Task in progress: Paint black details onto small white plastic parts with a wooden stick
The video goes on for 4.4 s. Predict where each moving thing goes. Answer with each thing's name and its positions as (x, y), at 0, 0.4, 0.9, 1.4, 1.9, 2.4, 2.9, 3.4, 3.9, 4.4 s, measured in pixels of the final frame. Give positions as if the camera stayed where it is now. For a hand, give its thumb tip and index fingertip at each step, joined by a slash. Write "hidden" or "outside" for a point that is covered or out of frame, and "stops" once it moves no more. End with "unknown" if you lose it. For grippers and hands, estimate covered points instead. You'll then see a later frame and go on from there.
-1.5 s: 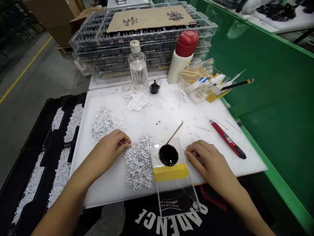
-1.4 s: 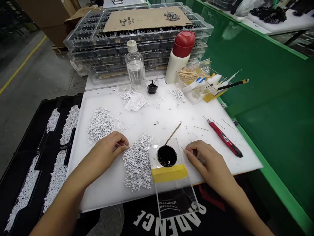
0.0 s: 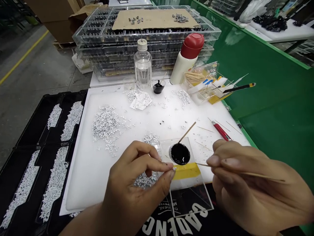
thin wooden stick: hidden (211, 166) (202, 163) (207, 165) (208, 165) (208, 181) (206, 181) stops

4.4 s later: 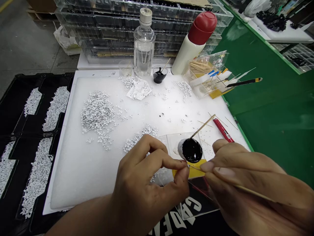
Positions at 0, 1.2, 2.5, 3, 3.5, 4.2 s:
thin wooden stick: (232, 185) (232, 185) (229, 165) (242, 189) (233, 186) (231, 186)
right hand: (200, 170)/(211, 172) (198, 169)/(211, 174) (204, 159)/(217, 155) (205, 172)/(218, 177) (201, 176)/(214, 180) (198, 177)/(209, 177)

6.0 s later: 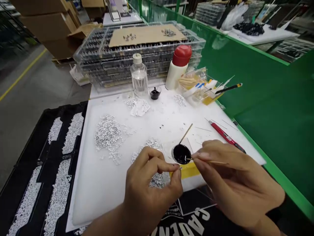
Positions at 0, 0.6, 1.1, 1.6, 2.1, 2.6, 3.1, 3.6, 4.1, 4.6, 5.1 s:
thin wooden stick: (209, 162) (203, 160) (210, 175) (208, 176) (208, 176) (207, 175) (219, 179) (204, 161) (209, 174) (207, 174) (206, 175)
right hand: (195, 161)/(200, 156) (191, 161)/(193, 154) (194, 173)/(192, 169) (191, 173)/(191, 169) (191, 174)/(191, 171) (191, 172)/(188, 165) (193, 176)/(197, 167) (191, 165)/(188, 156) (192, 171)/(191, 168) (192, 172)/(189, 167) (190, 176)/(190, 169)

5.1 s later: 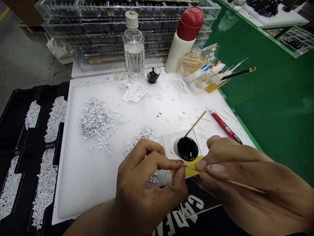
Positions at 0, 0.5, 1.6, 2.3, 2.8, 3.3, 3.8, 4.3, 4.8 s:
small white plastic part: (185, 165) (185, 165) (185, 165) (185, 166) (179, 162) (185, 166) stops
thin wooden stick: (226, 180) (225, 181) (226, 182) (226, 182) (233, 185) (227, 182) (229, 183) (227, 184) (238, 188)
right hand: (197, 176)/(207, 175) (195, 175)/(204, 170) (197, 173)/(209, 177) (197, 172)/(210, 174) (192, 175)/(208, 172) (196, 173)/(205, 178) (198, 174)/(204, 176) (194, 173)/(202, 171) (196, 169)/(215, 175)

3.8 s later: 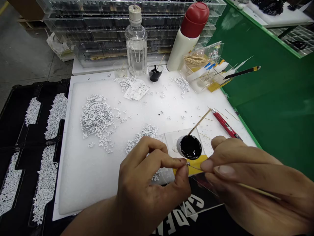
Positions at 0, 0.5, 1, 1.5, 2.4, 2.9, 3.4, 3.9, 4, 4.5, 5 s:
thin wooden stick: (235, 183) (233, 183) (245, 188) (238, 184) (203, 153) (197, 148) hidden hidden hidden hidden hidden
thin wooden stick: (206, 136) (206, 136) (206, 136) (206, 136) (206, 136) (220, 133) hidden hidden hidden hidden hidden
left hand: (177, 160)/(179, 166) (177, 161)/(178, 166) (177, 159)/(179, 165) (176, 160)/(181, 166) (171, 157)/(180, 169) (170, 161)/(181, 172) (175, 159)/(184, 170) (177, 159)/(180, 167) stops
right hand: (203, 173)/(210, 175) (199, 172)/(208, 170) (201, 168)/(223, 174) (201, 174)/(211, 175) unknown

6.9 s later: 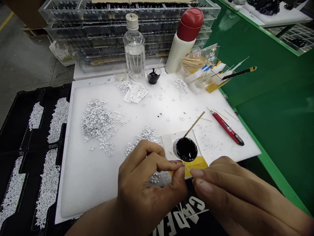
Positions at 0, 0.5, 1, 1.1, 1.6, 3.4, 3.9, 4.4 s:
thin wooden stick: hidden hidden (199, 180) (201, 180) (202, 182) hidden (226, 176) (230, 178)

